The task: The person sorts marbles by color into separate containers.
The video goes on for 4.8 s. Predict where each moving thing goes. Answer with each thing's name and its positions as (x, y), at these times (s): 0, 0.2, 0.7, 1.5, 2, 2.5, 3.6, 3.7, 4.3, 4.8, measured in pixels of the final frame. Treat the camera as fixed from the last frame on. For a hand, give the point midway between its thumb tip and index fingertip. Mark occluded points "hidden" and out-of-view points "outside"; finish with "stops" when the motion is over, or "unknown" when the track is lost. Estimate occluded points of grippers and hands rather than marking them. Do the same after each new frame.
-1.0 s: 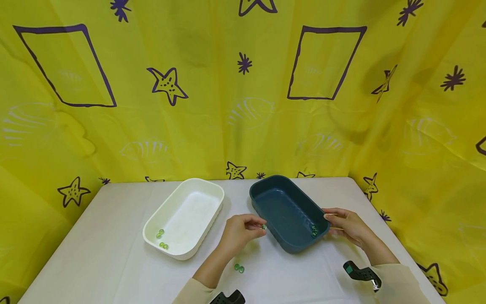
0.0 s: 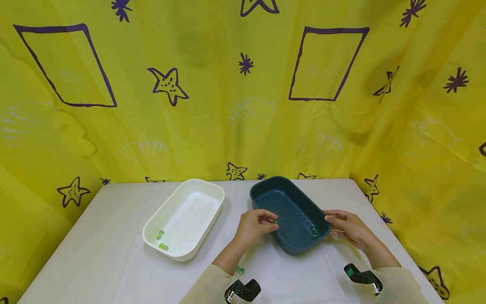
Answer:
green glass marble: (276, 221) (277, 222) (289, 238) hidden hidden hidden hidden hidden hidden hidden
left hand: (281, 224) (282, 224) (281, 224) (258, 232) (245, 253) (244, 267) (243, 271) stops

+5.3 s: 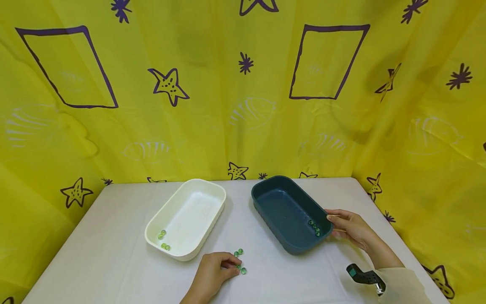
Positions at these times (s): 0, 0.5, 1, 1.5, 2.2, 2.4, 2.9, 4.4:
green glass marble: (239, 268) (238, 266) (239, 262) (242, 254) (252, 241) (256, 237) (265, 233) (280, 222)
left hand: (244, 271) (244, 270) (244, 265) (247, 257) (258, 244) (262, 241) (271, 236) (286, 225)

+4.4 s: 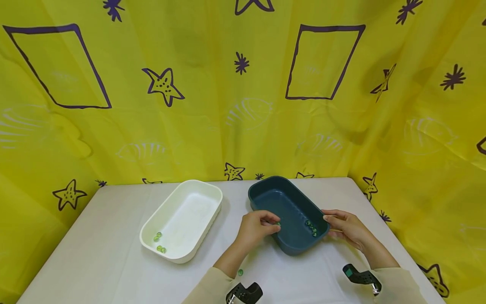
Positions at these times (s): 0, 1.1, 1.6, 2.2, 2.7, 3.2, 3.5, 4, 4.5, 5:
green glass marble: (277, 223) (304, 239) hidden hidden hidden hidden hidden hidden hidden hidden
left hand: (283, 226) (261, 229) (241, 243) (238, 254) stops

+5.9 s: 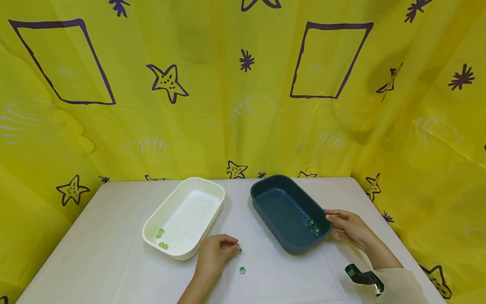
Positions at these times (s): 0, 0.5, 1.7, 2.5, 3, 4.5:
green glass marble: (236, 244) (239, 239) (250, 225) (262, 216) (267, 213) (313, 238)
left hand: (243, 248) (245, 243) (256, 226) (267, 218) (273, 215) (256, 227)

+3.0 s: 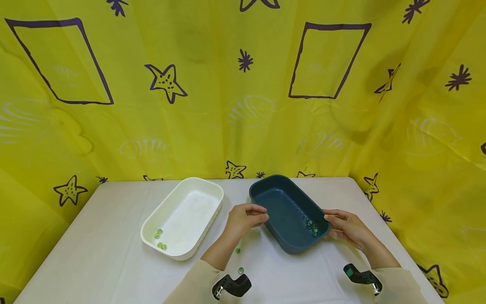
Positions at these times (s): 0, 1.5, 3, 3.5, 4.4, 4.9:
green glass marble: (266, 213) (312, 238) stops
left hand: (271, 215) (255, 227) (244, 252) stops

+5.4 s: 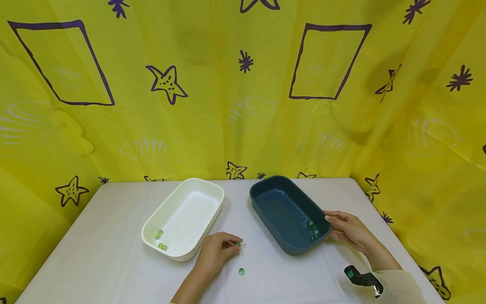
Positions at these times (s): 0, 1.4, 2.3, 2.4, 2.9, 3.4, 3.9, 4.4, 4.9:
green glass marble: (238, 244) (248, 228) (260, 220) (262, 221) (268, 220) (272, 221) (299, 230) stops
left hand: (245, 247) (256, 229) (267, 223) (269, 223) (277, 221) (281, 222) (284, 225) (278, 224) (264, 228)

